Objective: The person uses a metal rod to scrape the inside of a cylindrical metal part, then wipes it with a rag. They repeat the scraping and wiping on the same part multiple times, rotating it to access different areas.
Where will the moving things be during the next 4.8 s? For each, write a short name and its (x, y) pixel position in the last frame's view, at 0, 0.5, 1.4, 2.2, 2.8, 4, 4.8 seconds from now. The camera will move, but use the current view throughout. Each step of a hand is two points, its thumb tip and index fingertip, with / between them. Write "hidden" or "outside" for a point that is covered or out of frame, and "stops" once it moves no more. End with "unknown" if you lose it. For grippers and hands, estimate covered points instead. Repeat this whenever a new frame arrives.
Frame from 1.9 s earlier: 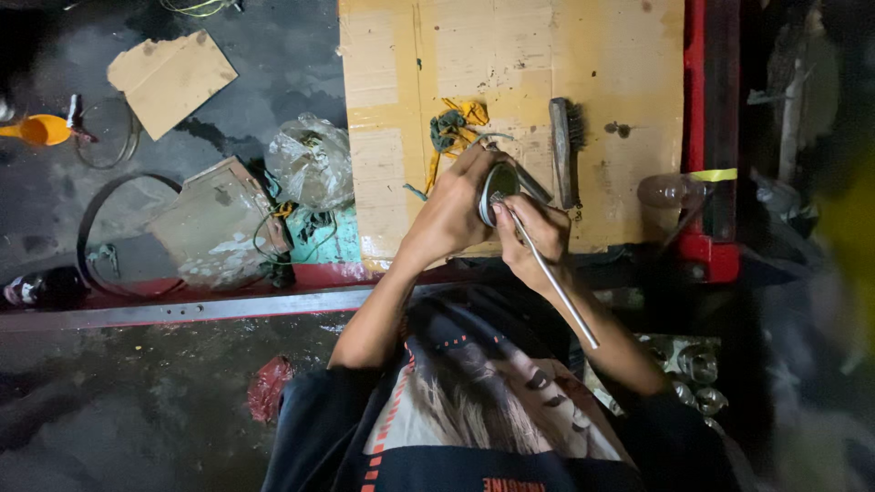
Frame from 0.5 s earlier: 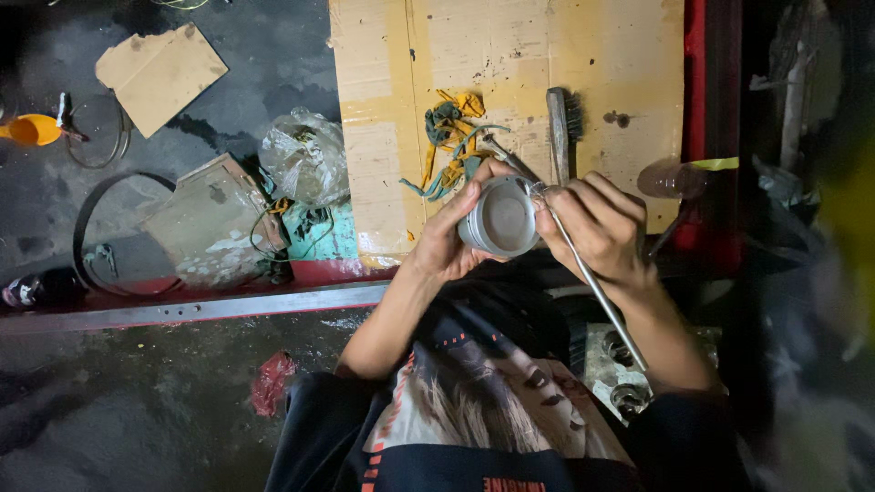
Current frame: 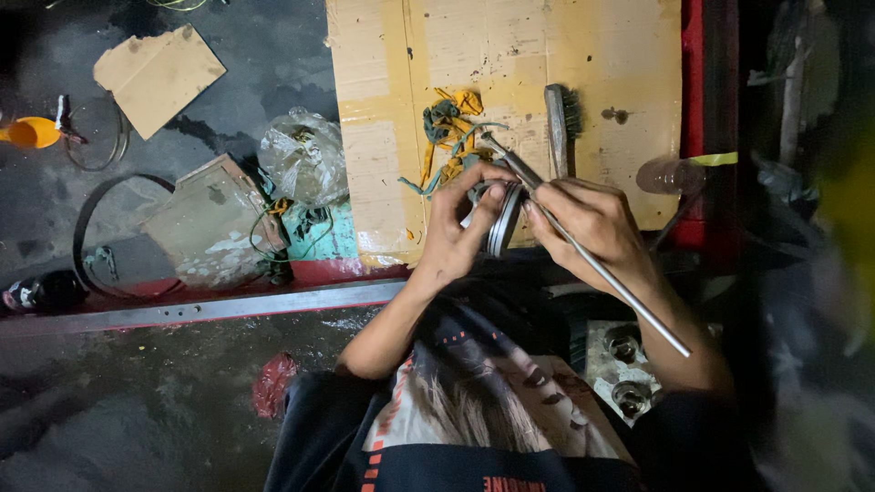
silver cylindrical metal piston: (498, 219) (498, 220) (487, 216) (476, 213) (474, 209) (480, 207) (483, 213)
long thin metal rod: (610, 277) (600, 263) (592, 272) (551, 278) (546, 276) (588, 281) (542, 278)
left hand: (501, 190)/(510, 186) (491, 175)/(510, 185) (488, 189)/(494, 194) (480, 186)/(489, 190) (483, 186)/(485, 189) (470, 161)/(486, 173) (482, 180)/(484, 203)
right hand: (532, 211)/(539, 205) (550, 167)/(551, 180) (519, 205)/(526, 206) (504, 196)/(513, 202) (505, 198)/(511, 203) (528, 201)/(537, 214) (514, 195)/(517, 199)

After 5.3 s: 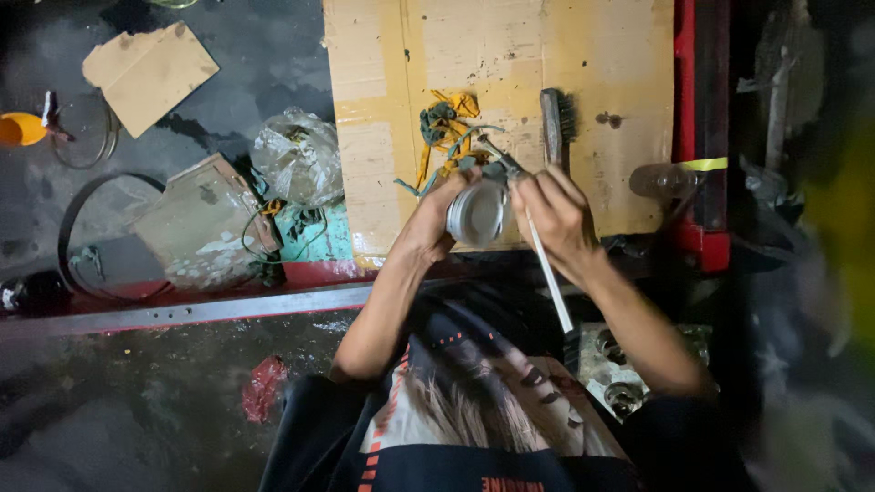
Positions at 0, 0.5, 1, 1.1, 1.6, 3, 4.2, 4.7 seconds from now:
long thin metal rod: (545, 262) (613, 261) (608, 264) (602, 263) (613, 250) (596, 256) (601, 212) (600, 219)
right hand: (519, 181)/(522, 189) (546, 194)/(559, 182) (554, 199)/(538, 201) (547, 194)/(533, 187) (545, 189)/(558, 136) (511, 203)/(522, 186) (508, 194)/(512, 180) (509, 198)/(511, 181)

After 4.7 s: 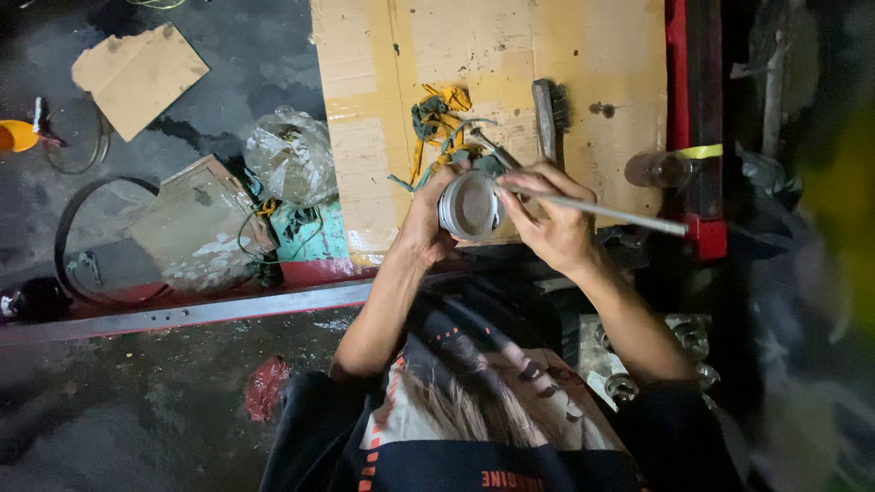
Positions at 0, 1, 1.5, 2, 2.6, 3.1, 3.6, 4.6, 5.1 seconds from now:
long thin metal rod: (593, 209) (595, 191) (643, 176) (601, 215) (567, 230) (548, 239) (550, 220) (526, 216) (531, 195)
left hand: (453, 169)/(475, 172) (462, 165)/(487, 166) (448, 162)/(474, 165) (464, 172)/(482, 174) (468, 171)/(490, 177) (471, 165)/(482, 185) (466, 161)/(479, 173) (466, 152)/(485, 169) (459, 151)/(483, 151)
right hand: (502, 191)/(503, 174) (509, 186)/(509, 176) (530, 185)/(536, 168) (516, 196)/(521, 185) (513, 192)/(512, 181) (506, 202)/(506, 190) (503, 197)/(502, 190) (500, 184)/(497, 172) (499, 186)/(497, 177)

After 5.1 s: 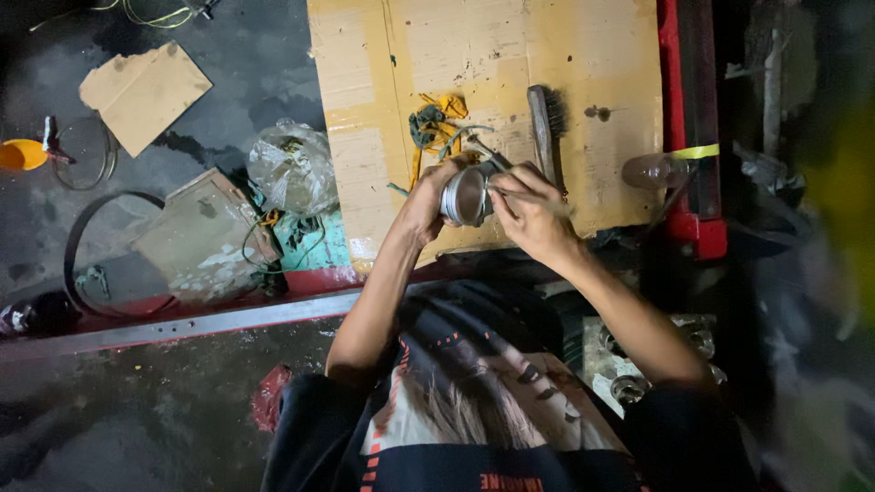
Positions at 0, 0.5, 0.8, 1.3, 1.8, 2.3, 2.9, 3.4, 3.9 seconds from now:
silver cylindrical metal piston: (465, 197) (474, 197) (477, 195) (474, 207) (477, 207) (478, 212) (471, 197) stops
long thin metal rod: (530, 200) (520, 195) (635, 182) (657, 196) (626, 218) (590, 230) (592, 200) (587, 242) (568, 239)
left hand: (458, 159)/(481, 158) (472, 159)/(486, 180) (461, 155)/(484, 162) (466, 163)/(495, 183) (460, 167)/(483, 168) (470, 172)/(487, 196) (455, 165)/(481, 171) (453, 165)/(485, 167) (459, 162)/(485, 164)
right hand: (498, 192)/(496, 183) (501, 185)/(501, 184) (543, 156)/(549, 144) (546, 180)/(549, 169) (524, 198)/(530, 184) (510, 196)/(517, 180) (504, 199)/(508, 184) (508, 214)/(512, 199) (503, 201)/(508, 186)

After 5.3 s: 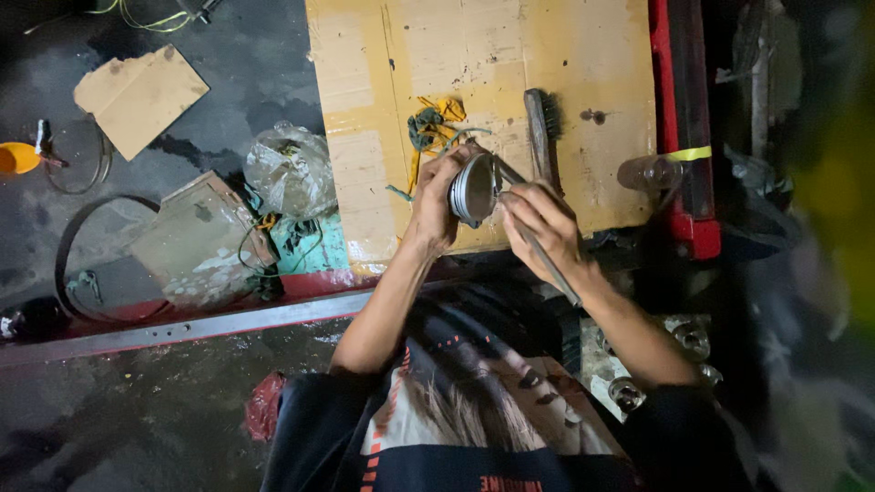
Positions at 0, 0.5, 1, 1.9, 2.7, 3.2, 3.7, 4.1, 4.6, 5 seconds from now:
silver cylindrical metal piston: (473, 189) (469, 187) (473, 189) (473, 184) (464, 185) (472, 208) (471, 201) (472, 197) (469, 192) (469, 184)
long thin metal rod: (543, 257) (539, 259) (543, 250) (545, 243) (645, 222) (635, 259) (616, 226) (601, 222) (597, 194) (592, 193)
left hand: (461, 154)/(483, 159) (459, 158)/(481, 160) (458, 161)/(477, 163) (459, 151)/(480, 157) (438, 139)/(488, 151) (444, 182)/(493, 171) (453, 180)/(484, 163) (456, 179)/(480, 159) (454, 176)/(475, 154) (453, 165)/(477, 145)
right hand: (504, 204)/(503, 195) (506, 204)/(502, 196) (506, 202)/(505, 192) (503, 196)/(504, 188) (530, 208)/(537, 188) (517, 215)/(528, 202) (507, 201)/(515, 188) (506, 197)/(515, 182) (502, 186)/(509, 175) (503, 184)/(506, 174)

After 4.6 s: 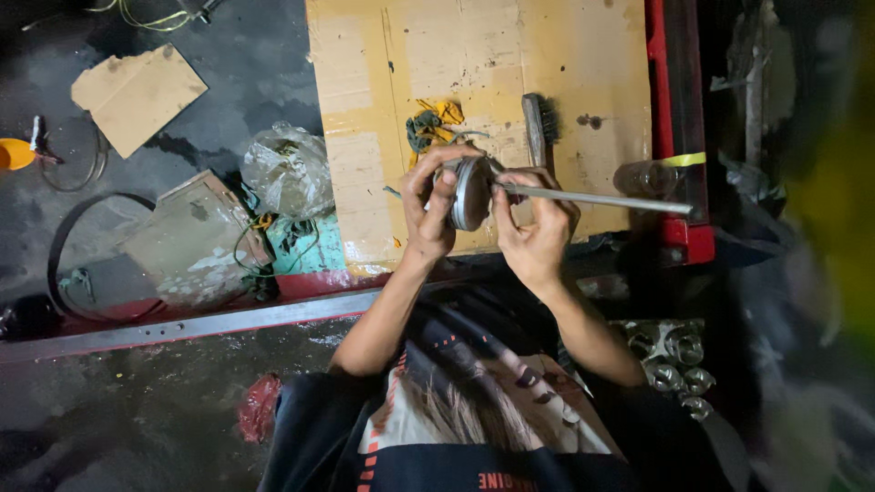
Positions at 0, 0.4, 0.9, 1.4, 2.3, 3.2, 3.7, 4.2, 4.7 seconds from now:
silver cylindrical metal piston: (466, 194) (467, 187) (477, 185) (462, 179) (468, 194) (456, 182) (451, 182) (433, 191) (445, 210)
long thin metal rod: (593, 198) (588, 197) (599, 176) (645, 182) (601, 191) (560, 190) (550, 203) (634, 212) (628, 223)
left hand: (451, 178)/(472, 157) (451, 167)/(474, 148) (467, 168)/(485, 150) (427, 142)/(484, 148) (453, 183)/(474, 156) (439, 171)/(463, 154) (420, 164)/(453, 148) (393, 155)/(448, 156) (400, 178)/(456, 167)
right hand: (499, 189)/(506, 178) (500, 187)/(503, 177) (505, 181)/(507, 170) (530, 192)/(535, 182) (499, 188)/(504, 175) (481, 190)/(484, 181) (480, 203)/(483, 195) (520, 216)/(535, 187) (499, 224)/(505, 206)

